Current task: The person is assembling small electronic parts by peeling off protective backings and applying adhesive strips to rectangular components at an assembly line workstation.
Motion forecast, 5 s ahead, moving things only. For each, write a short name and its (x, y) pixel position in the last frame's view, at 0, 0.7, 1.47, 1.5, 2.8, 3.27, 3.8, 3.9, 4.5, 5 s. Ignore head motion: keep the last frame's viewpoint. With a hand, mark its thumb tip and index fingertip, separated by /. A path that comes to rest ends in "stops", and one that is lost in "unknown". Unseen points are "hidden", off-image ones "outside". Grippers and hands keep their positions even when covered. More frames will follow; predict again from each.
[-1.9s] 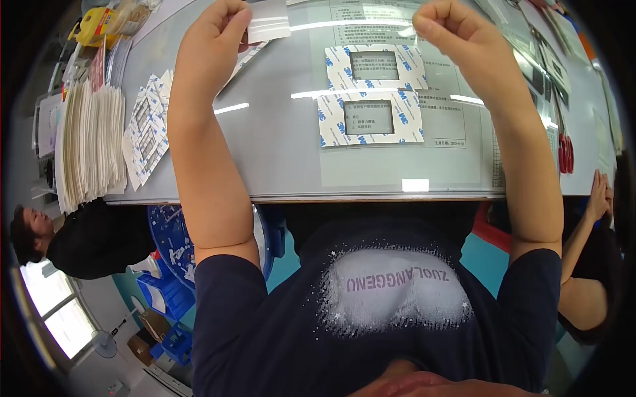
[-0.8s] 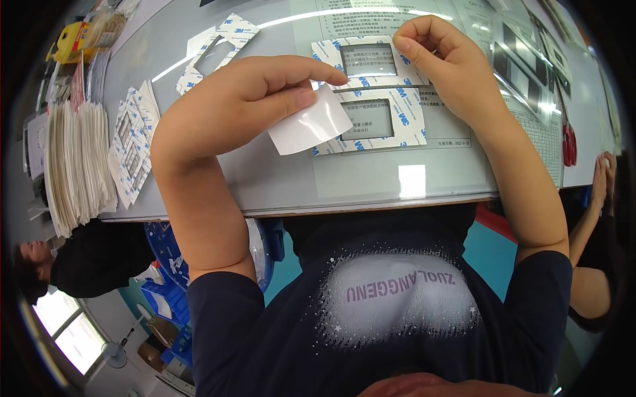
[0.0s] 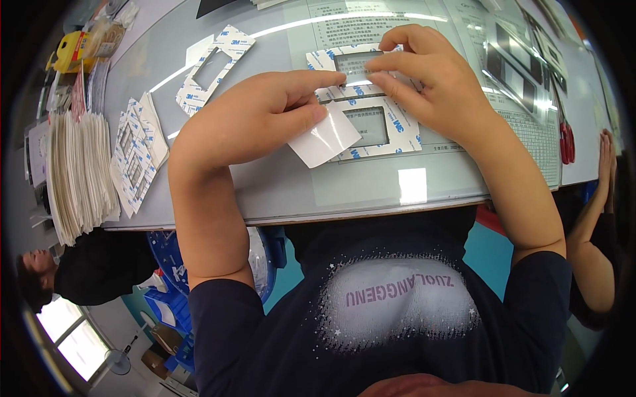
glossy white backing paper: (324, 135) (232, 249) hidden hidden hidden hidden hidden hidden hidden hidden
glossy white backing paper: hidden outside (385, 23) (384, 25) (373, 84) (282, 47) (289, 179) (290, 178) (316, 187) (318, 186)
small clear window film: hidden hidden hidden hidden hidden (442, 43) (364, 123) stops
left hand: (318, 112)/(337, 81) (233, 228)/(239, 187) (387, 26)/(405, 31) (396, 19)/(409, 27) (362, 14)/(400, 49) (277, 28)/(278, 43) (294, 155)/(311, 144) (295, 157)/(312, 148) (316, 163)/(340, 147) (315, 161)/(342, 143)
right hand: (384, 71)/(376, 52) outside (391, 64)/(397, 45) (391, 66)/(396, 45) (413, 62)/(396, 45) (435, 97)/(430, 77) (396, 110)/(398, 109) (396, 112)/(398, 107) (391, 110)/(395, 107) (394, 117)/(379, 85)

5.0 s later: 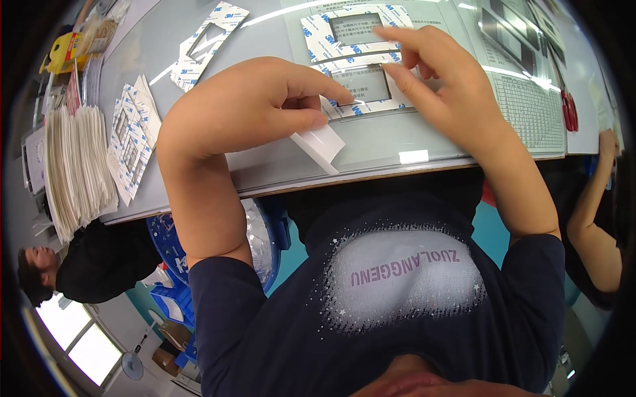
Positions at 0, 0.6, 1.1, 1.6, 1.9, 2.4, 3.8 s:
clear sheet with two 3M-taped panels: (360, 59) (357, 58) (376, 128) (374, 156) (257, 119) (132, 123) (120, 141)
glossy white backing paper: (319, 145) (283, 109) hidden hidden hidden hidden hidden
small clear window film: (357, 29) (353, 28) (372, 100) (367, 122) (238, 90) hidden hidden
small clear window film: (362, 84) (358, 83) (382, 153) (378, 185) (276, 152) hidden hidden
left hand: (314, 119)/(341, 101) (270, 92)/(294, 57) (186, 242)/(172, 231) (307, 162)/(347, 170) (221, 161)/(237, 151) (150, 130)/(125, 122) (320, 105)/(305, 53)
right hand: (394, 73)/(376, 41) (393, 117)/(375, 63) (421, 148)/(391, 134) (416, 206)/(400, 204) (409, 213)/(403, 181) (419, 163)/(414, 133) (331, 36)/(317, 21)

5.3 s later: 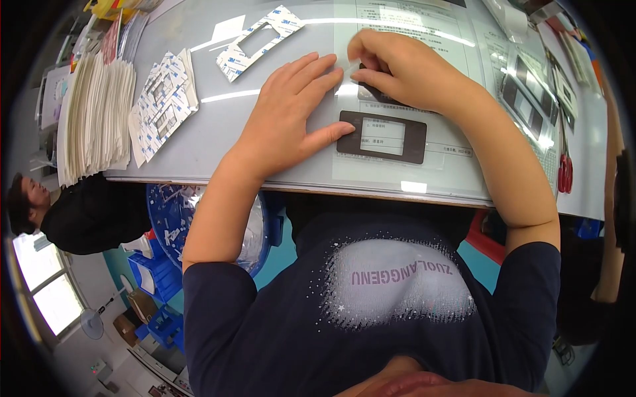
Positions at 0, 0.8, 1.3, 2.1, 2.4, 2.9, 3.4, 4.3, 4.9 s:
clear sheet with two dark window panels: (386, 112) (408, 87) (392, 98) stops
stack of 3M adhesive frames: (259, 42) (259, 42) (259, 42) (259, 42) (259, 42) (287, 25) (390, 37) (429, 91) (432, 100)
large clear protective film: (352, 79) hidden (422, 65) hidden hidden hidden hidden hidden hidden
left hand: (347, 127)/(339, 73) (342, 52)/(326, 75) (387, 58)/(388, 50) (178, 195)/(177, 195) (222, 78)/(202, 59) (262, 36)/(246, 14) (332, 51)/(344, 38) (422, 80)/(445, 48) (429, 92)/(446, 58)

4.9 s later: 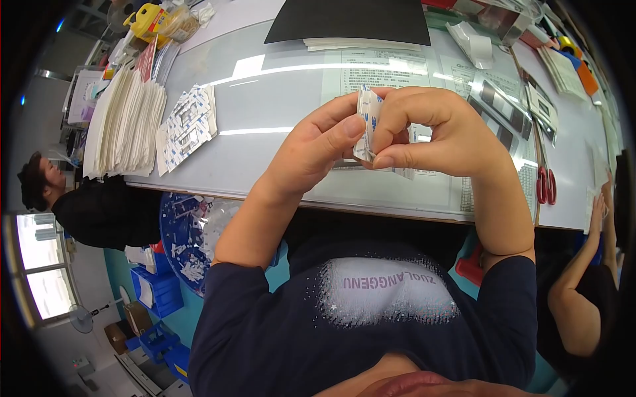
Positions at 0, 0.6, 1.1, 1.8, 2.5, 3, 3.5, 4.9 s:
stack of 3M adhesive frames: (378, 125) (360, 120) (272, 80) (265, 87) stops
3M adhesive frame: hidden (378, 103) (432, 34) (374, 90) (343, 57) (355, 132) (360, 150) (360, 151)
left hand: (356, 116)/(387, 92) (327, 113)/(339, 79) (247, 89)/(247, 67) (360, 102)/(351, 106) (305, 103)/(287, 104) (313, 144)/(302, 145) (327, 164)/(315, 161) (327, 167)/(317, 162)
right hand: (379, 166)/(389, 155) (407, 79)/(407, 82) (473, 32)/(457, 25) (382, 125)/(382, 115) (397, 58)/(390, 59) (405, 149)/(416, 149) (401, 169)/(412, 167) (405, 172)/(415, 170)

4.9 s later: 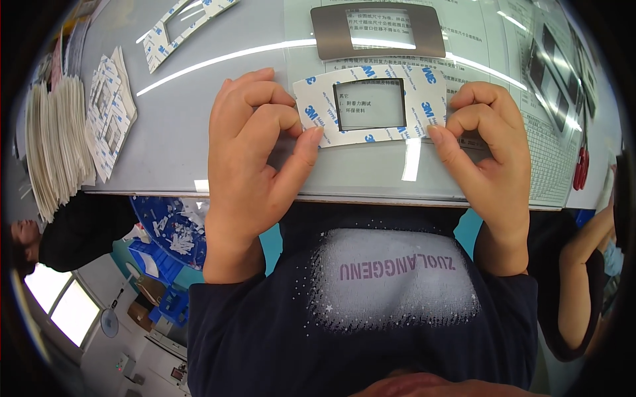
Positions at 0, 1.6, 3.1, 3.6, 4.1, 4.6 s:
stack of 3M adhesive frames: (186, 23) (192, 14) (308, 14) outside (193, 0) (193, 0)
left hand: (312, 132)/(294, 130) (175, 40)/(155, 23) (196, 61)/outside (148, 26)/(90, 30) outside outside
right hand: (440, 135)/(457, 136) (462, 124)/(469, 73) unknown

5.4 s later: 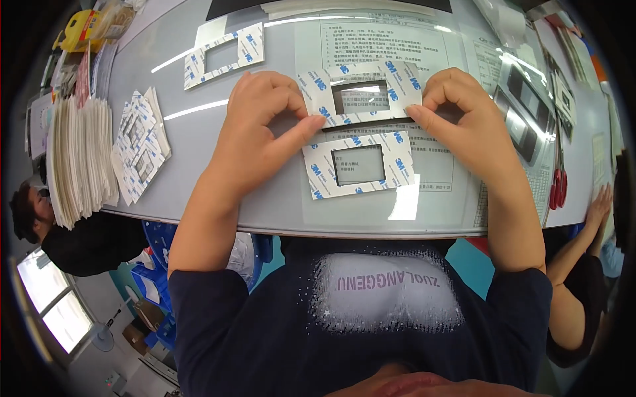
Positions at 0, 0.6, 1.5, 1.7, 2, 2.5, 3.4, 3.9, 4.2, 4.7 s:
3M adhesive frame: (360, 94) (367, 108) (369, 112) (367, 108) stops
glossy white backing paper: hidden hidden hidden hidden hidden hidden hidden hidden (494, 12) (430, 13)
left hand: (313, 122)/(295, 120) (314, 144)/(300, 139) unknown
right hand: (418, 111)/(434, 113) (423, 131)/(440, 127) (423, 131)/(440, 126) (423, 131)/(441, 126) (426, 131)/(442, 125) (433, 119)/(407, 91) (376, 128)/(351, 91) (436, 127)/(419, 104) (507, 14)/(520, 6) (468, 55)/(455, 35)

